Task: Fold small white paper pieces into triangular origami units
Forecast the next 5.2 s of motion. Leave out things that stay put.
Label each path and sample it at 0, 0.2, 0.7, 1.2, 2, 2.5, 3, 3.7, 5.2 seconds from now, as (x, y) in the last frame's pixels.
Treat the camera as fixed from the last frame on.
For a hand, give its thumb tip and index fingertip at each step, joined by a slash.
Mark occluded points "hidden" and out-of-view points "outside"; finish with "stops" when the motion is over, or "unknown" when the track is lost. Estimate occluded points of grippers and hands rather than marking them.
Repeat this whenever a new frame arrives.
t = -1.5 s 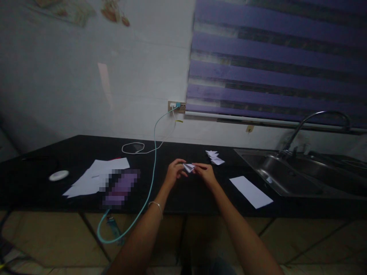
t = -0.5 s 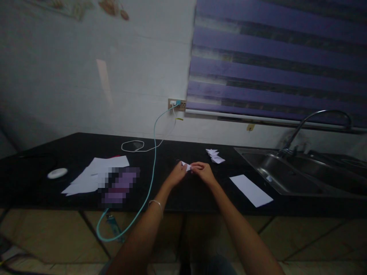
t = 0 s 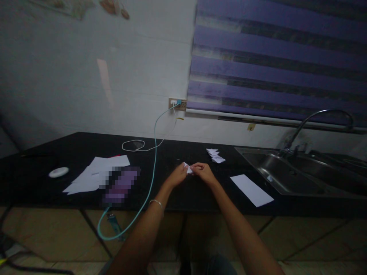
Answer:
right hand: (191, 168)/(191, 169) (191, 168)/(190, 169) (193, 165)/(193, 166) (192, 168)/(191, 170) (192, 166)/(192, 167) (192, 165)/(193, 171) (191, 167)/(193, 176) (194, 165)/(195, 173) (198, 161)/(196, 163)

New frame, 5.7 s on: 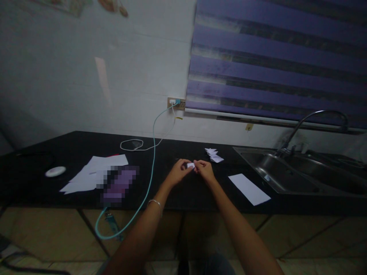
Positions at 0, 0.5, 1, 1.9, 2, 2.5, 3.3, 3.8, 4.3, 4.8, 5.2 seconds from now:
left hand: (192, 167)/(191, 162) (193, 168)/(193, 167) (192, 168)/(195, 168) (186, 167)/(190, 164) (187, 167)/(190, 166) (190, 168)/(193, 167) (193, 167)/(194, 171) (193, 169)/(190, 176) (192, 166)/(193, 174) (189, 162)/(191, 166) (185, 159)/(187, 161)
right hand: (194, 161)/(195, 168) (190, 166)/(192, 165) (191, 166)/(192, 166) (192, 169)/(191, 166) (192, 169)/(191, 166) (190, 170)/(189, 167) (194, 169)/(191, 163) (192, 167)/(190, 165) (191, 166)/(191, 168) (194, 162)/(193, 163) (195, 161)/(195, 162)

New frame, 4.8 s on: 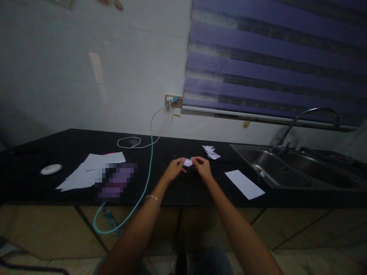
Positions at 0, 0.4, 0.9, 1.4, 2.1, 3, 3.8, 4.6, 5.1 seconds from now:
right hand: (192, 159)/(191, 160) (193, 158)/(193, 159) (192, 158)/(193, 160) (189, 162)/(189, 159) (188, 163)/(187, 164) (190, 162)/(191, 160) (188, 164)/(188, 162) (188, 163)/(185, 162) (189, 161)/(184, 165)

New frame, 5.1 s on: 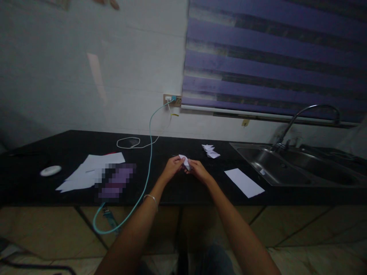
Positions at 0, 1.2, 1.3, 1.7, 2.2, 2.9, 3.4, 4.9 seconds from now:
right hand: (188, 160)/(184, 165) (190, 160)/(188, 160) (190, 160)/(188, 160) (191, 159)/(190, 160) (189, 159)/(189, 159) (189, 162)/(190, 158) (187, 165)/(188, 159) (184, 167)/(184, 159)

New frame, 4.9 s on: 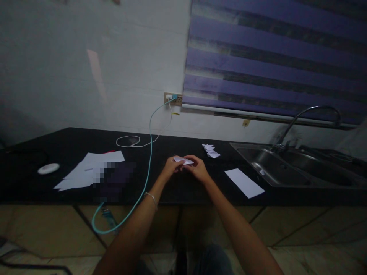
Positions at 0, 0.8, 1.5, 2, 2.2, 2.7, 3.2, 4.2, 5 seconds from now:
left hand: (185, 162)/(184, 161) (187, 161)/(185, 167) (163, 156)/(152, 150) (156, 159)/(145, 154) (166, 153)/(157, 151) (184, 161)/(182, 169) (179, 156)/(178, 166) (182, 159)/(178, 169) (186, 165)/(185, 169)
right hand: (184, 166)/(184, 158) (187, 164)/(186, 162) (185, 165)/(186, 164) (185, 166)/(185, 164) (185, 166)/(186, 164) (186, 164)/(187, 163) (186, 167)/(185, 166) (186, 163)/(184, 160) (186, 163)/(183, 165)

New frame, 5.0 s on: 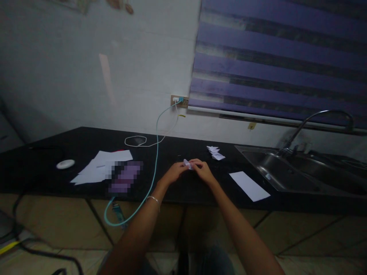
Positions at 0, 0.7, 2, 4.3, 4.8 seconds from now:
small folded white paper origami piece: (188, 164) (194, 163) (221, 161) (222, 164) (222, 164)
rectangular white paper sheet: (249, 186) (249, 186) (249, 186) (249, 172) (192, 171)
right hand: (191, 164)/(188, 166) (197, 166)/(195, 168) (224, 161)/(221, 159) (243, 166)/(249, 172) (196, 159)/(195, 161)

